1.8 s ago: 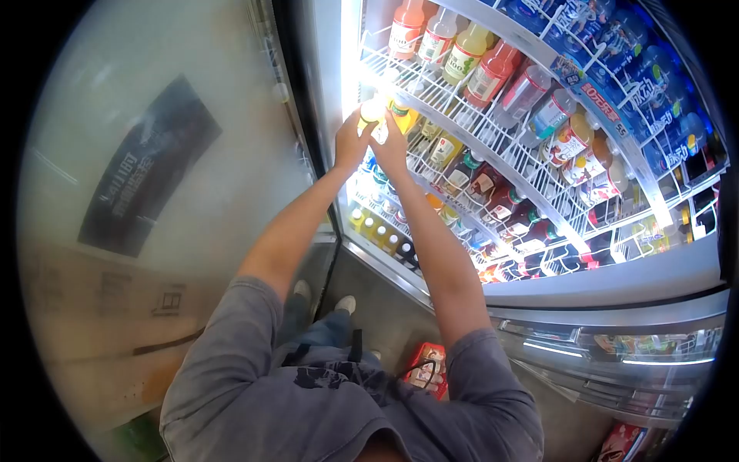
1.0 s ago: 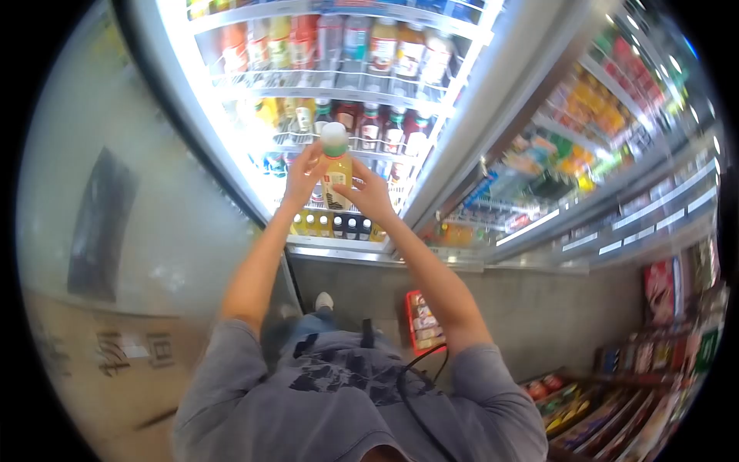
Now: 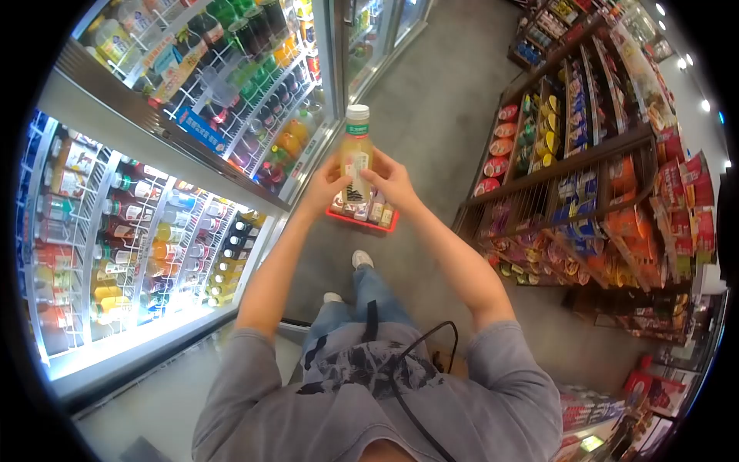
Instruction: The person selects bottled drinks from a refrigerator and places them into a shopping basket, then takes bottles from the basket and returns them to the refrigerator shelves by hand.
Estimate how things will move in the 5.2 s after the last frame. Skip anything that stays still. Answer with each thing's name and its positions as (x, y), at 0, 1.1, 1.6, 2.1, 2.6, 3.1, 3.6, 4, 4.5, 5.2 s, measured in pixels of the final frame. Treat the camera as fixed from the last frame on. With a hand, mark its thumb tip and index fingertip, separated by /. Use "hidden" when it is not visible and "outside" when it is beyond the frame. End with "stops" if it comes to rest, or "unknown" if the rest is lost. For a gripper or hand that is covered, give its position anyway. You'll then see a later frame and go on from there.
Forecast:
pale yellow tea bottle: (357, 155) (374, 193) (374, 206) (375, 205) (370, 210) stops
left hand: (351, 178)/(344, 150) (372, 195)/(373, 187) (373, 209)/(373, 206) (372, 208)/(371, 207) (365, 199)/(362, 194) (320, 184)/(321, 178) (194, 213)/(196, 200) (127, 282)/(127, 269) (115, 328)/(116, 319) (110, 332)/(108, 337)
right hand: (363, 172)/(367, 146) (378, 194)/(381, 187) (377, 208)/(379, 205) (379, 208)/(382, 205) (373, 194)/(377, 191) (337, 180)/(336, 172) (220, 190)/(216, 178) (147, 242)/(141, 232) (119, 285)/(117, 276) (106, 316)/(105, 308)

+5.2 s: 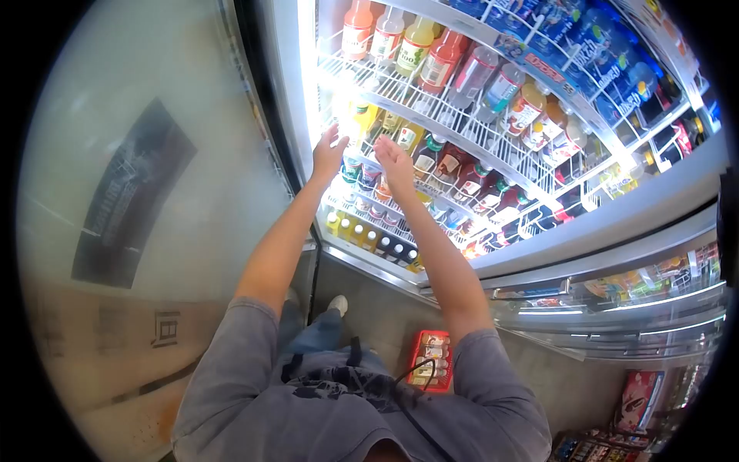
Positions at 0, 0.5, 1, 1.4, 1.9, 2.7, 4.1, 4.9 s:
golden yellow tea bottle: (364, 118) (358, 115) (363, 118) (361, 123) (382, 155) (558, 337) (489, 399) (437, 384)
left hand: (347, 138)/(336, 125) (353, 117)/(342, 109) (354, 120)/(351, 112) (354, 125)/(353, 111) (372, 168)/(370, 146) (560, 344)/(573, 317) (486, 399)/(491, 393) (435, 382)/(438, 381)
right hand: (378, 149)/(381, 139) (363, 113)/(367, 103) (359, 126)/(370, 109) (359, 132)/(370, 111) (383, 176)/(400, 151) (549, 370)/(578, 352) (482, 405)/(489, 404) (434, 387)/(440, 387)

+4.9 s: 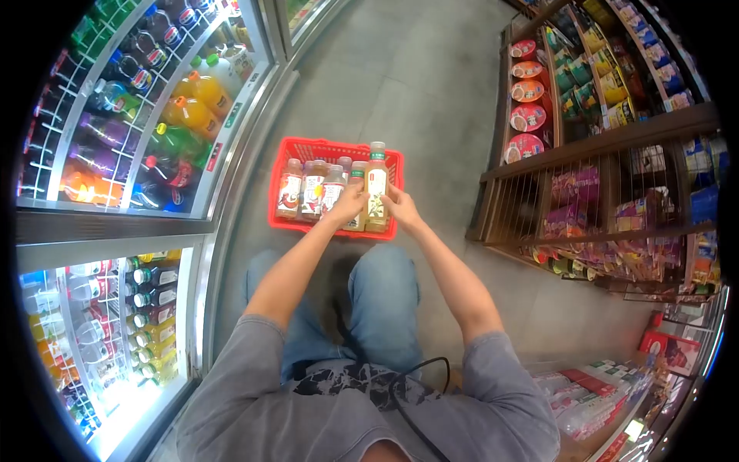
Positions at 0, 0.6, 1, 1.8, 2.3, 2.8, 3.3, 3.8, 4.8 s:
golden yellow tea bottle: (376, 187) (381, 199) stops
left hand: (370, 196)/(371, 184) (377, 211)/(374, 205) (367, 195)/(364, 195) unknown
right hand: (382, 197)/(384, 179) (382, 213)/(382, 201) (383, 195)/(388, 193) unknown

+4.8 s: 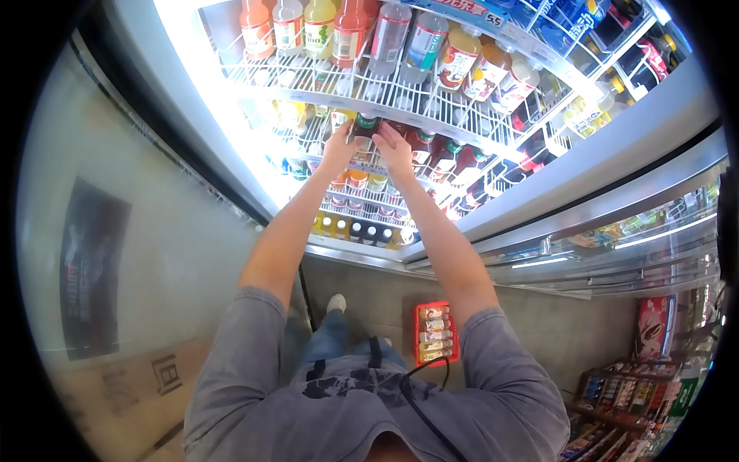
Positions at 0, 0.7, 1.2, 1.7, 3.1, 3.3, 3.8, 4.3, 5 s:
dark brown tea bottle: (364, 132) (365, 133) (366, 133) (362, 155) (560, 347) (556, 366) (522, 379) (489, 365) (454, 359)
left hand: (364, 140)/(352, 120) (366, 143)/(357, 117) (363, 144)/(357, 116) (357, 171)/(352, 139) (552, 353)/(560, 330) (548, 370)/(556, 353) (516, 383)/(525, 370) (483, 366)/(489, 355) (452, 359)/(454, 355)
right hand: (375, 137)/(384, 123) (364, 144)/(381, 123) (369, 146)/(380, 123) (368, 171)/(379, 140) (553, 369)/(573, 347) (550, 384)/(565, 369) (517, 391)/(525, 384) (484, 372)/(493, 372) (451, 363)/(457, 364)

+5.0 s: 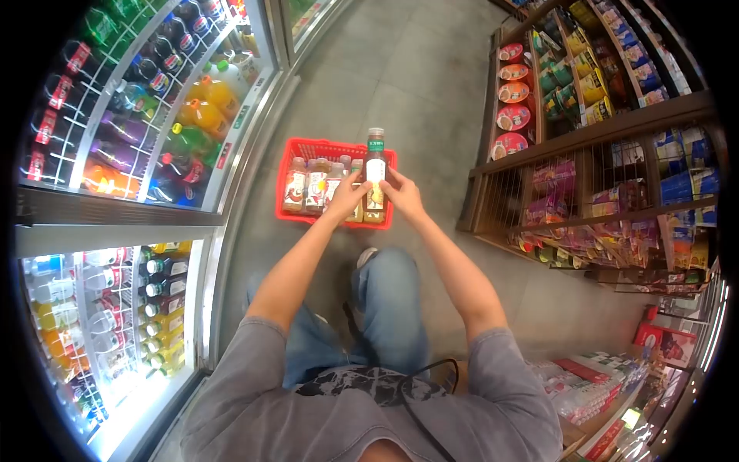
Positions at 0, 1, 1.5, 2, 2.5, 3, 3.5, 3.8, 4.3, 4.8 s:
dark brown tea bottle: (375, 173) (372, 189) stops
left hand: (370, 182)/(367, 172) (368, 196)/(361, 194) (282, 118)/(282, 107) unknown
right hand: (381, 183)/(391, 168) (374, 196)/(378, 191) (362, 102)/(367, 92) unknown

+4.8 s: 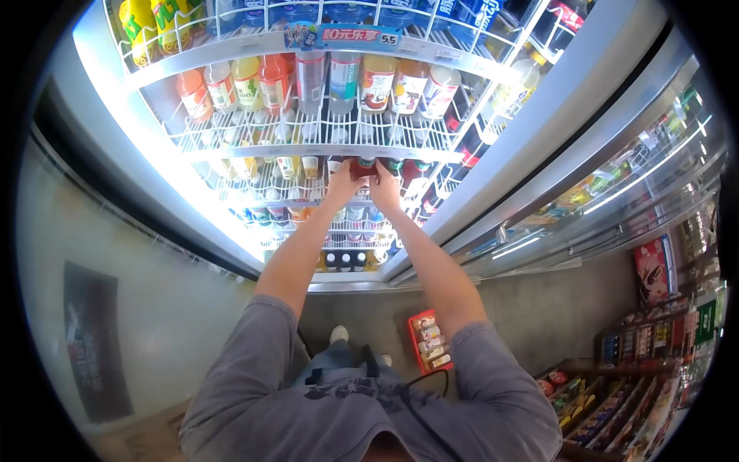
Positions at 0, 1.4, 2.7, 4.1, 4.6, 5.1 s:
red tea bottle: (364, 174) (375, 203) (525, 360) (457, 326) (432, 324) (431, 325)
left hand: (364, 180)/(354, 161) (371, 216)/(364, 187) (518, 368)/(522, 346) (454, 327)/(457, 321) (431, 323)/(434, 319) (428, 323)/(430, 318)
right hand: (371, 177)/(378, 158) (380, 220)/(393, 191) (525, 377)/(537, 358) (455, 331)/(464, 326) (432, 327)/(437, 324) (429, 327)/(431, 328)

